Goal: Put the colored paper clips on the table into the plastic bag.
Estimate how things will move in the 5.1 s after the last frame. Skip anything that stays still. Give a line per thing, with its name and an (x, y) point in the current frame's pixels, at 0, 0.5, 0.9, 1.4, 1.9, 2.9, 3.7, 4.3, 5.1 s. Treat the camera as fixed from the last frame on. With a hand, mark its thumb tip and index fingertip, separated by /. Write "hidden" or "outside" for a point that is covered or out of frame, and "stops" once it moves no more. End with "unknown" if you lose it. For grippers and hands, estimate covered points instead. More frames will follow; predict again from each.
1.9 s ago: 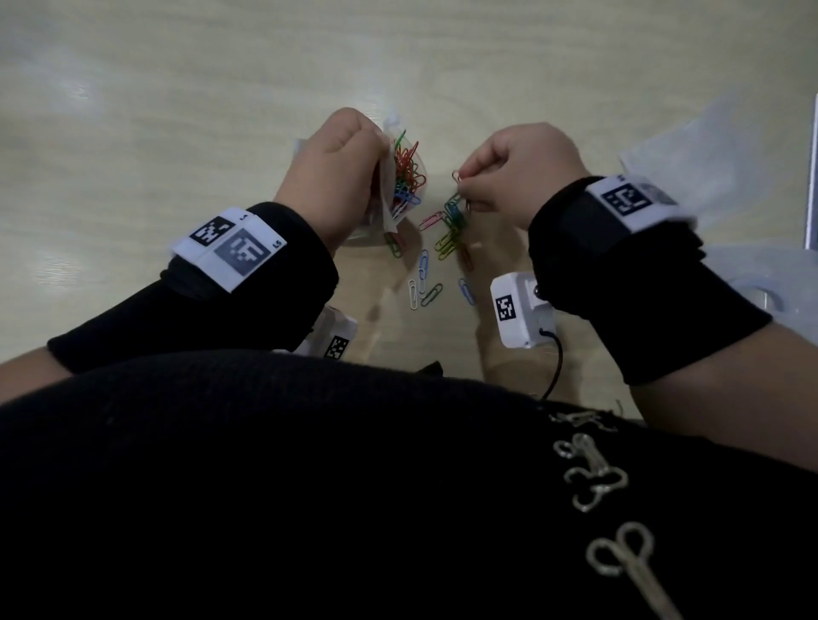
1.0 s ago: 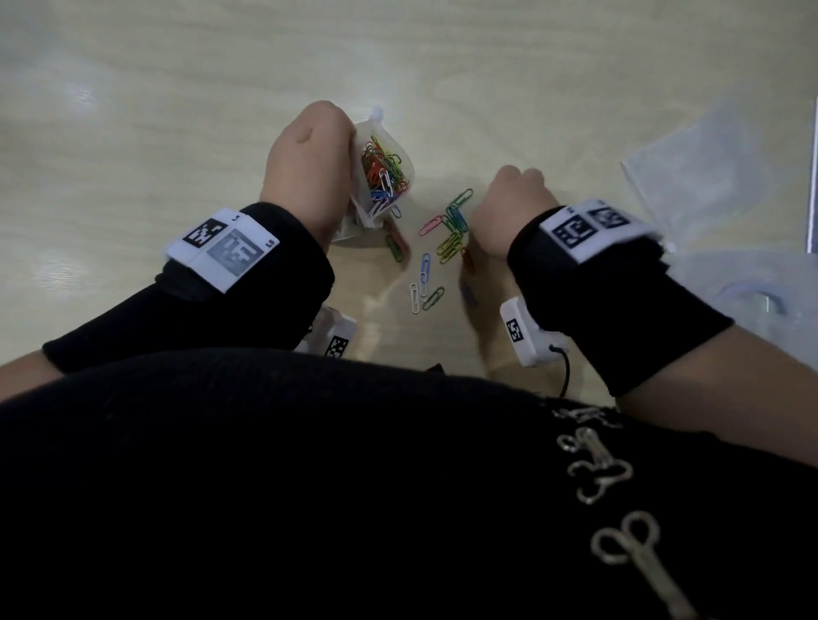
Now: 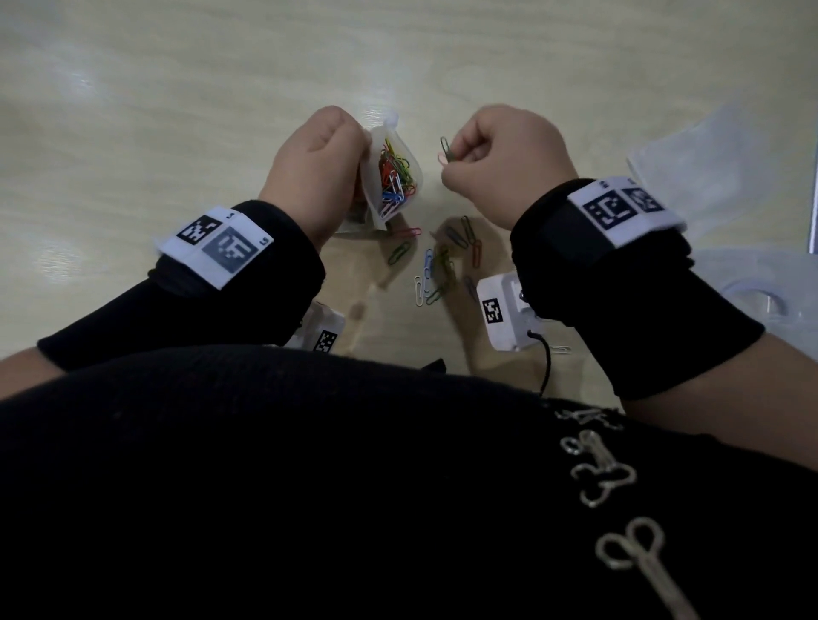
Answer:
zip bag holding colored paper clips: (387, 179) (330, 168) (340, 164) (339, 166) (377, 170) (431, 194) (426, 182) (433, 198) (428, 190)
pinch of colored paper clips: (441, 260) (441, 260) (428, 274) (444, 270) (459, 267) (467, 182) hidden hidden hidden
pinch of colored paper clips: hidden hidden hidden hidden hidden (475, 241) (468, 237) (445, 183) hidden
pinch of colored paper clips: hidden hidden hidden hidden hidden hidden hidden (487, 232) (470, 222)
left hand: (359, 141)/(362, 152) (282, 109)/(276, 127) (295, 114)/(292, 129) (292, 115)/(299, 132) (337, 125)/(336, 149) (428, 149)/(425, 172) (407, 144)/(409, 159) (433, 155)/(429, 173) (412, 150)/(408, 164)
right hand: (445, 162)/(448, 155) (395, 198)/(388, 172) (444, 279)/(417, 255) (381, 251)/(366, 208) (482, 272)/(465, 258) (458, 151)/(457, 173) (480, 229)/(469, 225) (443, 166)/(440, 184) (443, 269)/(475, 196)

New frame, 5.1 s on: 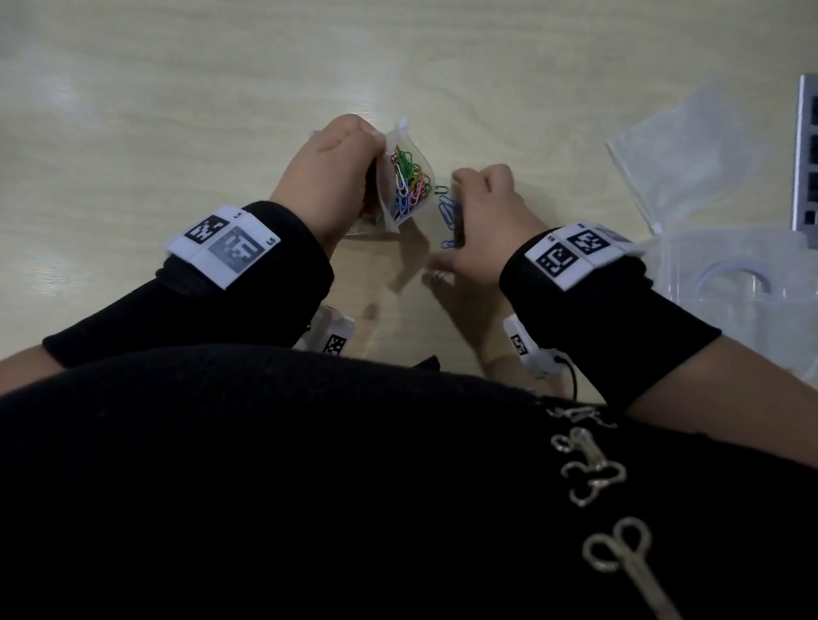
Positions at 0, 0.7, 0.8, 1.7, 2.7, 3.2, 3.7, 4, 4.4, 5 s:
zip bag holding colored paper clips: (403, 182) (402, 179) (402, 179) (400, 178) (389, 176) (384, 175) (373, 175) (345, 160) (344, 159) (438, 191)
pinch of colored paper clips: hidden hidden hidden (479, 224) (427, 241) (407, 204) (376, 146) hidden hidden hidden
blue paper clip: hidden hidden hidden hidden (396, 228) (396, 228) (396, 228) (396, 228) (399, 239) (455, 167)
left hand: (384, 142)/(381, 156) (382, 142)/(379, 155) (385, 140)/(381, 155) (378, 137)/(375, 152) (361, 133)/(359, 148) (357, 133)/(353, 146) (354, 129)/(354, 143) (307, 115)/(310, 133) (319, 119)/(317, 137) (442, 139)/(438, 161)
right hand: (426, 261)/(455, 187) (452, 221)/(459, 213) (456, 221)/(462, 210) (433, 129)/(429, 148) (435, 239)/(430, 231) (437, 242)/(435, 234) (378, 132)/(384, 134) (411, 191)/(419, 195) (397, 243)/(411, 247) (459, 164)/(464, 176)

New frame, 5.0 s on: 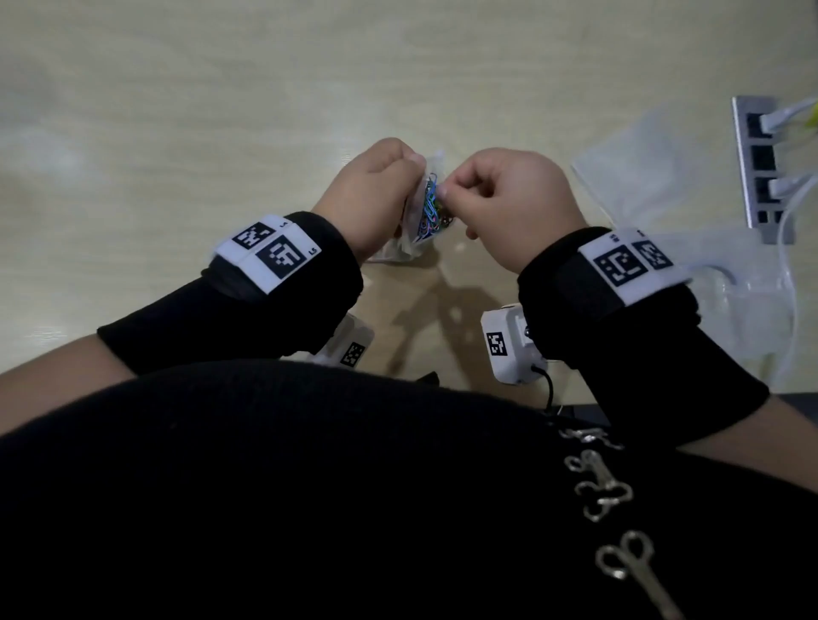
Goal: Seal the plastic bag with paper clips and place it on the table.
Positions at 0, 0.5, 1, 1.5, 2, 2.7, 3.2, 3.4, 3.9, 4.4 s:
zip bag holding colored paper clips: (423, 211) (547, 236) (567, 254) (566, 256) (575, 292) (582, 279) (605, 294) (608, 281) (590, 305) (608, 240)
white paper clip: (539, 343) (539, 343) (539, 343) (539, 343) (559, 323) (593, 290) hidden hidden hidden hidden
left hand: (422, 166)/(421, 184) (550, 136)/(548, 149) (542, 224)/(539, 229) (535, 210)/(529, 211) (548, 237)/(543, 250) (575, 239)/(558, 251) (604, 247)/(595, 257) (596, 239)/(592, 252) (598, 239)/(588, 264) (546, 201)/(543, 209)
right hand: (439, 186)/(445, 197) (588, 168)/(601, 192) (630, 189)/(629, 187) (627, 215)/(626, 226) (534, 342)/(533, 326) (604, 270)/(598, 272) (625, 234)/(618, 245) (657, 217)/(653, 216) (615, 240)/(616, 231) (669, 186)/(674, 197)

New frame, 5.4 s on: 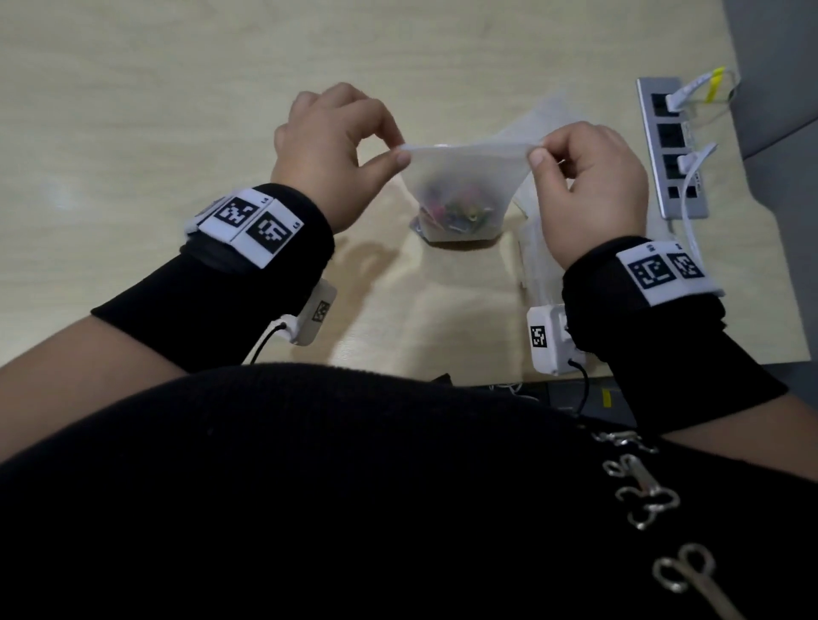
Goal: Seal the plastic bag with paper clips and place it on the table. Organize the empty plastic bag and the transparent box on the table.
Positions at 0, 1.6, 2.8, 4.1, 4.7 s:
zip bag holding colored paper clips: (463, 192) (397, 183) (406, 177) stops
empty translucent zip bag: (543, 119) (505, 108) (529, 184) (601, 253) (572, 251)
transparent lidded box with handle: (543, 262) (543, 262) (643, 255) (723, 247) (697, 243)
left hand: (410, 146)/(401, 144) (432, 236)/(425, 171) (506, 184)/(505, 178) (576, 327)/(568, 293) (558, 230)/(563, 202)
right hand: (544, 147)/(537, 153) (532, 159)/(538, 166) (559, 295)/(596, 248) (699, 242)/(724, 232) (622, 254)/(663, 242)

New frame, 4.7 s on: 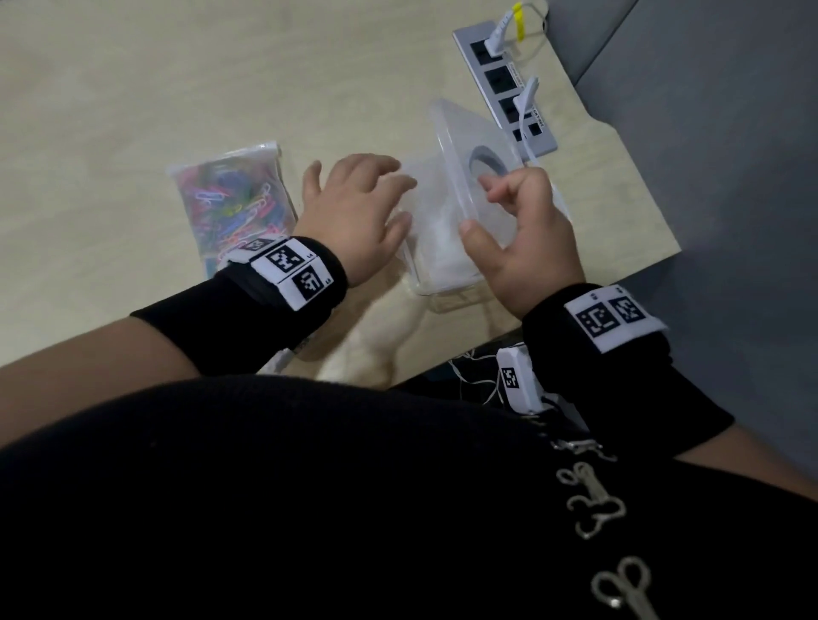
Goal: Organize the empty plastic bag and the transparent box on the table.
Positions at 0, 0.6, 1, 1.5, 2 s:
left hand: (408, 212)/(408, 182) (451, 264)/(432, 232) (380, 199)/(369, 178) (378, 214)/(385, 185) (364, 215)/(364, 191)
right hand: (464, 222)/(495, 198) (462, 217)/(493, 198) (419, 272)/(432, 229) (392, 247)/(416, 222) (402, 226)/(425, 211)

